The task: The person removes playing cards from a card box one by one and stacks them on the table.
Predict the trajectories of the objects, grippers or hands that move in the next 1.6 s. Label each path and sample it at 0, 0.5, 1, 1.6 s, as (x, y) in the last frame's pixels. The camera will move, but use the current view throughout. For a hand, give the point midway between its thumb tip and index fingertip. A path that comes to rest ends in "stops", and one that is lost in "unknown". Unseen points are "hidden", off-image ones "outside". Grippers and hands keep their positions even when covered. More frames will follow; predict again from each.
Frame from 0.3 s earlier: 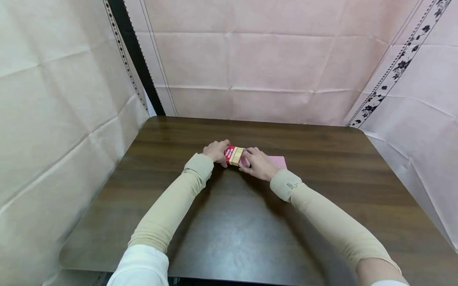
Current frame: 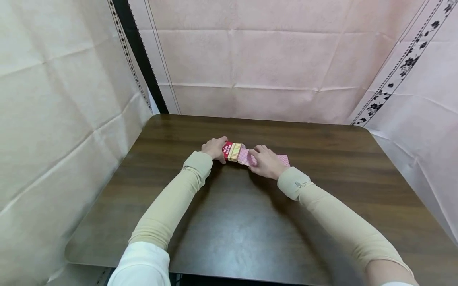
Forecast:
pink-backed playing card: (248, 157) (271, 150) (278, 161) (277, 162)
left hand: (225, 152) (224, 151) (226, 151) (235, 152)
right hand: (248, 161) (269, 154) (277, 161) (275, 164)

